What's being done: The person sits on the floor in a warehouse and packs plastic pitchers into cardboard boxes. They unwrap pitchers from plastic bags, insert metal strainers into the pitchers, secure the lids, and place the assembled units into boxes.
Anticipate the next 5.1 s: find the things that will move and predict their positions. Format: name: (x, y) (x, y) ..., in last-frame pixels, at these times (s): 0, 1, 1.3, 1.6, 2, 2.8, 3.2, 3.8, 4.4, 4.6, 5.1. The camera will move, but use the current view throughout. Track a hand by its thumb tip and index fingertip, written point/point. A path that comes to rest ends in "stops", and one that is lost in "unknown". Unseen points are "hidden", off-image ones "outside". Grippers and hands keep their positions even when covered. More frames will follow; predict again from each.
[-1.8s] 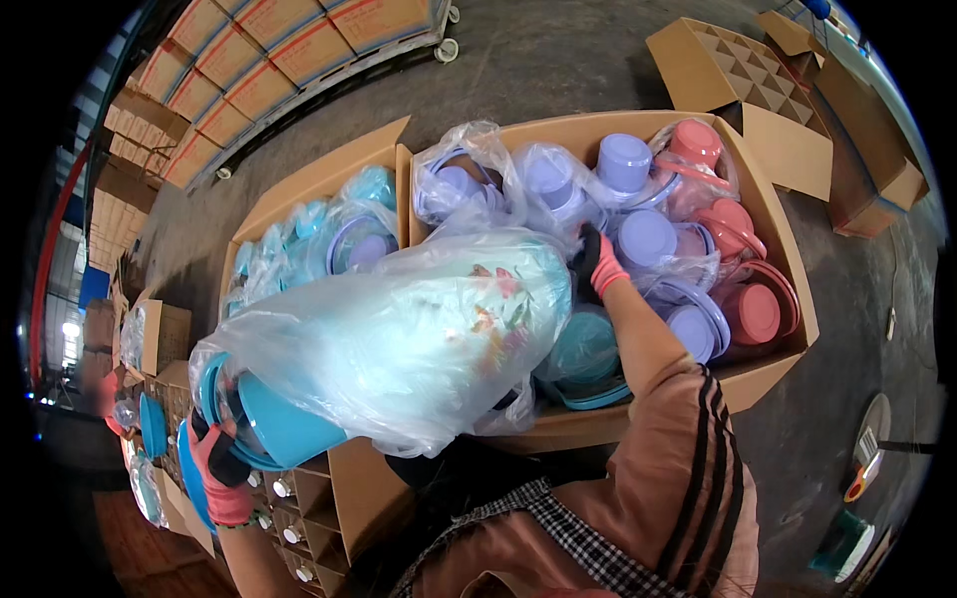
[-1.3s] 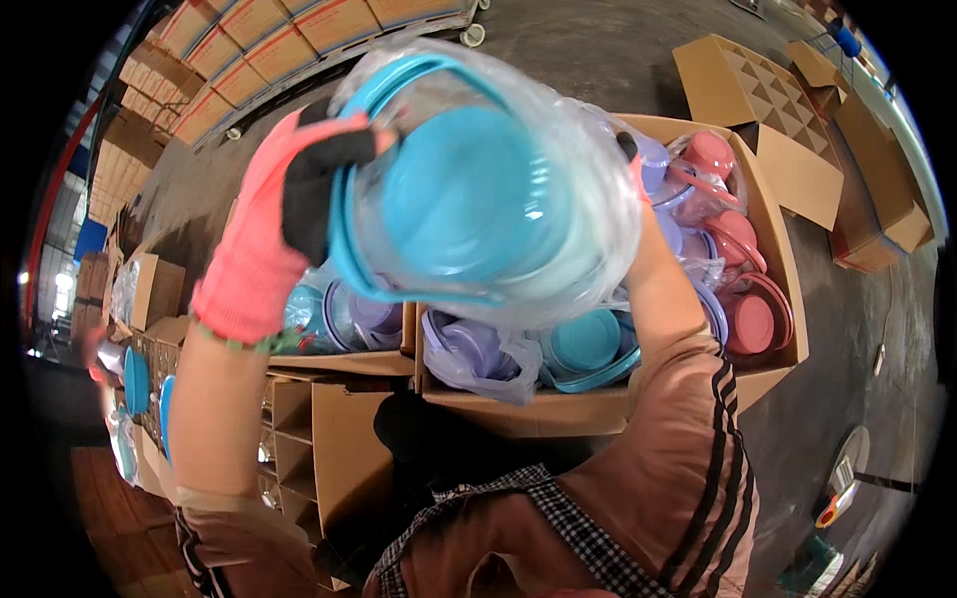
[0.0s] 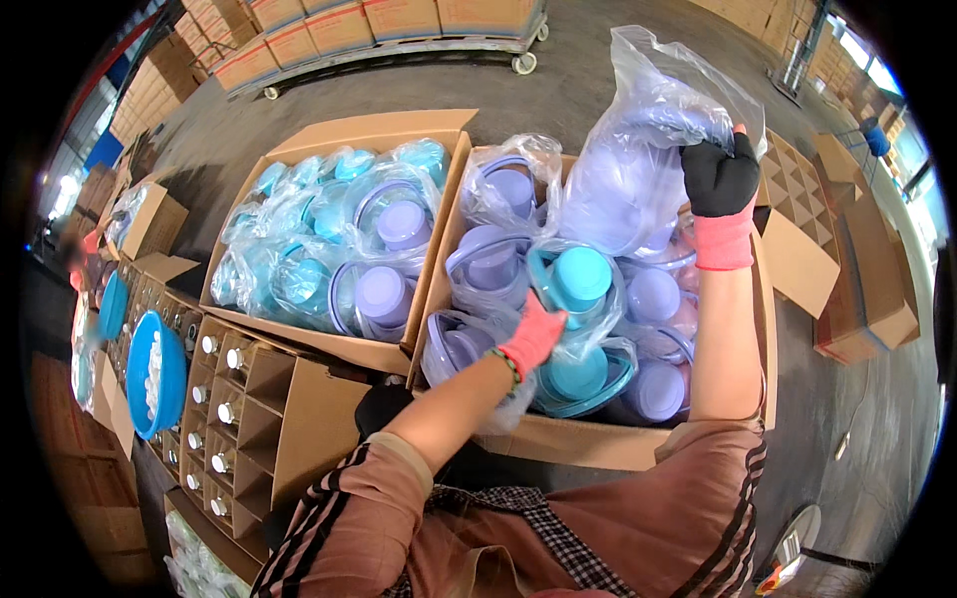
bagged teal pitcher with floral print: (577, 287) (209, 537) stops
purple plastic pitcher: (636, 187) (524, 170) (130, 463) (151, 483) (247, 547) (311, 484) (268, 572) (339, 526) (318, 540) (284, 515) (287, 503)
clear plastic bag: (650, 149) (485, 86) (93, 446) (121, 483) (227, 554) (309, 537) outside (332, 536) (308, 561) (272, 550) (260, 573)
left hand: (557, 303)/(542, 281) (420, 371)/(375, 311) (249, 483)/(180, 393) (211, 545)/(175, 476) (310, 572)/(259, 552) (347, 555)/(287, 549) (295, 589)/(278, 563) (300, 479)/(316, 470) (294, 493)/(308, 485) (239, 493)/(230, 473) (261, 528)/(240, 519)
right hand: (733, 129)/(715, 112) outside unknown

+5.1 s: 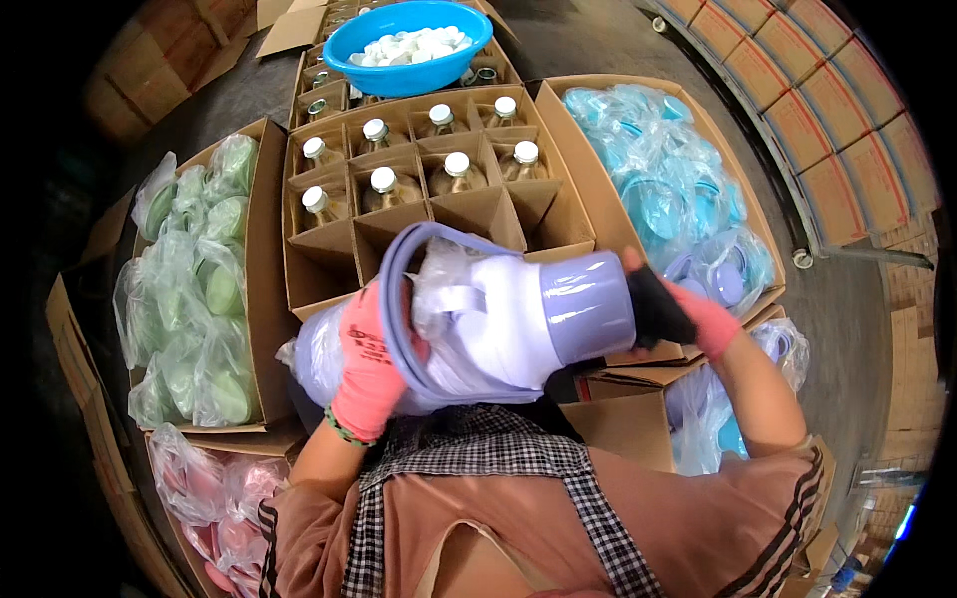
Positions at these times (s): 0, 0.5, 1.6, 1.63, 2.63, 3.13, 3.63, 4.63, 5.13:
purple plastic pitcher: (464, 329) (473, 322) (411, 214) (387, 169) (437, 324) (428, 335) (440, 326) stops
clear plastic bag: (341, 356) (342, 346) (361, 324) (365, 320) (361, 378) stops
round purple lid with black center: hidden hidden (216, 135) (230, 68) (425, 242) (414, 256) (437, 211) (340, 220) (264, 278)
shiny silver flask liner: (523, 163) (523, 163) (523, 163) (523, 163) (523, 163) (523, 163) (528, 168) (534, 176) (575, 106)
left hand: (420, 322)/(408, 286) (417, 344)/(410, 304) (410, 402)/(413, 379) (428, 406)/(430, 385) (246, 275)/(247, 260) (353, 244)/(357, 225) (421, 291)/(400, 226) (334, 260)/(340, 252) (270, 307)/(279, 283)
right hand: (621, 262)/(601, 307) (443, 451)/(421, 432) (631, 253)/(654, 202) (596, 265)/(617, 217) (476, 233)/(493, 207) (487, 228)/(482, 212) (547, 160)/(494, 140) (520, 179)/(537, 157) (649, 73)/(665, 71)

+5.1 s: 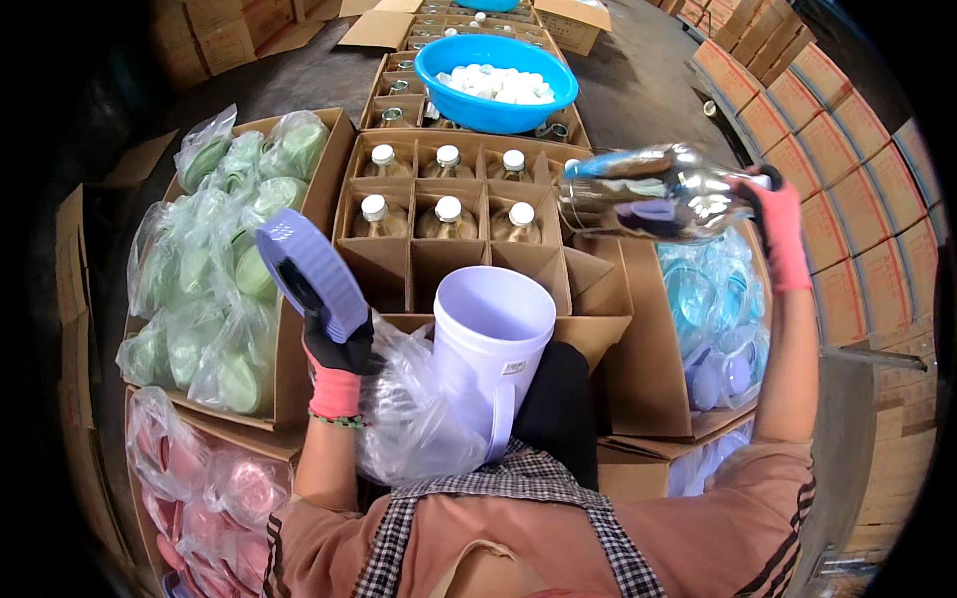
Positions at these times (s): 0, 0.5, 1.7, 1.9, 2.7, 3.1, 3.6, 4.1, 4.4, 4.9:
purple plastic pitcher: (490, 363) (490, 363) (490, 363) (490, 363) (479, 383) (481, 391) (481, 381) (484, 382) (486, 391) (496, 374)
round purple lid with black center: (311, 274) (269, 266) (476, 225) (493, 243) (493, 302) (495, 310) (488, 300) (483, 293) (489, 316) (496, 273)
shiny silver flask liner: (658, 194) (416, 134) (488, 314) (488, 314) hidden hidden hidden hidden hidden hidden
left hand: (310, 304)/(325, 283) (334, 192)/(356, 186) (411, 227)/(398, 181) (449, 271)/(441, 201) (449, 366)/(452, 283) (454, 372)/(455, 313) (448, 311)/(441, 263) (442, 279)/(439, 274) (477, 380)/(431, 290) (469, 358)/(417, 242)
right hand: (728, 181)/(738, 179) (534, 261)/(559, 203) (578, 188)/(528, 199) (557, 215)/(525, 217) (530, 366)/(540, 292) (529, 377)/(536, 323) (551, 282)/(531, 264) (547, 250)/(508, 263) (552, 291)/(520, 282) (572, 261)/(551, 235)

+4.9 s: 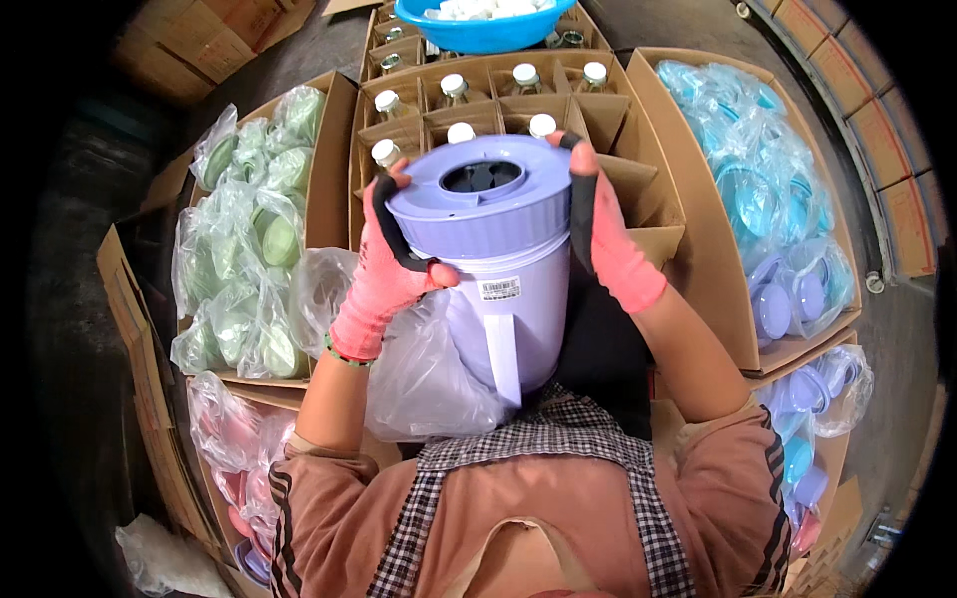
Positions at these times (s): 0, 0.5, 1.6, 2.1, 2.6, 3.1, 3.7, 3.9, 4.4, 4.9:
purple plastic pitcher: (501, 303) (496, 314) (478, 306) (492, 303) (496, 308) (509, 325) (492, 328) (529, 303) (540, 309) (516, 324)
clear plastic bag: (411, 371) (411, 371) (411, 371) (411, 371) (411, 371) (411, 371) (399, 363) (409, 370) (310, 364) (351, 99)
round purple lid with black center: (483, 187) (486, 198) (459, 201) (481, 200) (482, 219) (530, 264) (505, 254) (539, 236) (580, 234) (530, 269)
left hand: (463, 289)/(397, 173) (448, 298)/(423, 210) (384, 188)/(387, 166) (405, 201)/(392, 171) (431, 230)/(411, 187) (458, 251)/(459, 193) (435, 402)/(407, 333) (367, 378)/(312, 341) (174, 365)/(175, 339) (407, 291)/(342, 249)
right hand: (576, 159)/(555, 136) (561, 262)/(566, 187) (567, 153)/(528, 149) (592, 117)/(556, 122) (564, 152)/(541, 151) (544, 283)/(546, 251) (577, 362)/(574, 334) (512, 399)/(523, 398) (529, 387)/(521, 395) (526, 372)/(521, 300)

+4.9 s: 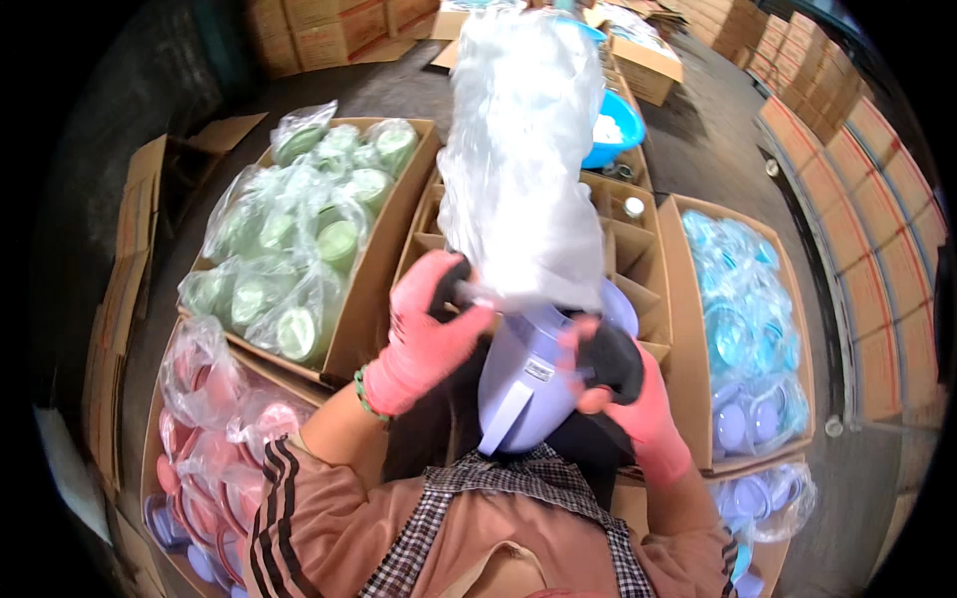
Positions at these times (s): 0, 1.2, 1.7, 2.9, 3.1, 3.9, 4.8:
purple plastic pitcher: (538, 374) (538, 374) (538, 374) (513, 355) (542, 356) (547, 338) (587, 421)
clear plastic bag: (523, 172) (580, 260) (543, 317) (512, 309) (522, 324) (612, 353) (654, 430)
round purple lid with black center: (598, 311) (598, 311) (598, 311) (592, 261) (654, 295) hidden hidden
left hand: (490, 313)/(462, 263) (470, 306)/(472, 294) (452, 455)/(466, 445) (405, 451)/(405, 438) (359, 415)/(353, 380) (356, 456)/(324, 353) (543, 424)/(545, 355)
right hand: (562, 390)/(563, 347) (631, 339)/(620, 338) (596, 397)/(593, 381) (540, 432)/(540, 435) (552, 404)/(546, 420) (468, 429)/(438, 380) (621, 388)/(610, 376)

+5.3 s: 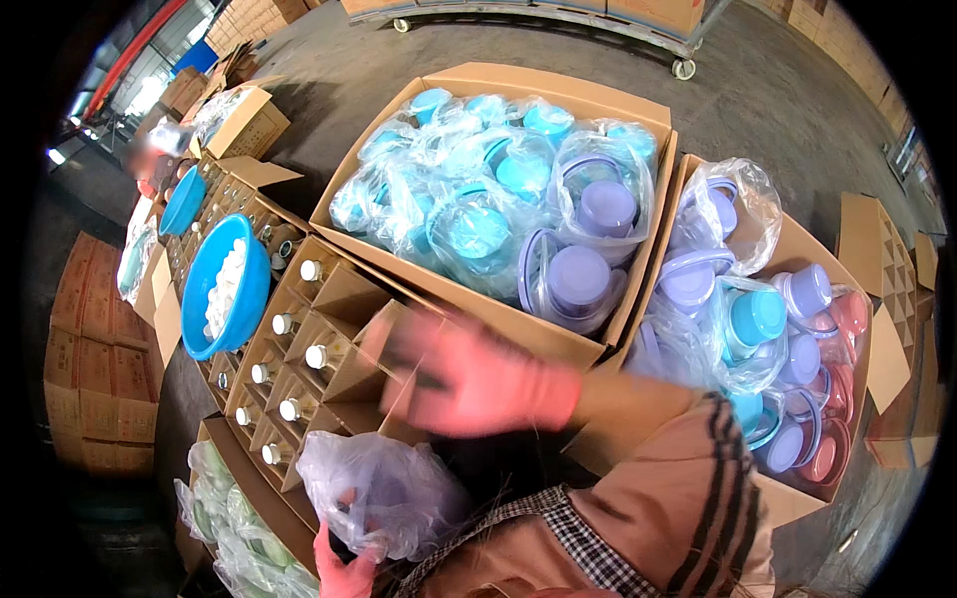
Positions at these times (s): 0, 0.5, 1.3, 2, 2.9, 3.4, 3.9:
purple plastic pitcher: (389, 501) (383, 491) (387, 471) (410, 471) outside (597, 123) (659, 135)
clear plastic bag: (383, 493) (378, 484) (380, 459) (408, 469) outside (584, 117) (646, 122)
bagged teal pitcher: (630, 144) (630, 144) (628, 148) (726, 113) (825, 281) (818, 274) (817, 266)
left hand: (373, 532)/(344, 497) (368, 526)/(329, 490) (394, 513)/(355, 469) (367, 498)/(350, 464) unknown
right hand: (415, 382)/(417, 342) (575, 211)/(581, 211) (571, 169)/(589, 151) (825, 130)/(811, 131) (815, 373)/(804, 373) (806, 369)/(794, 370) (804, 364)/(797, 365)

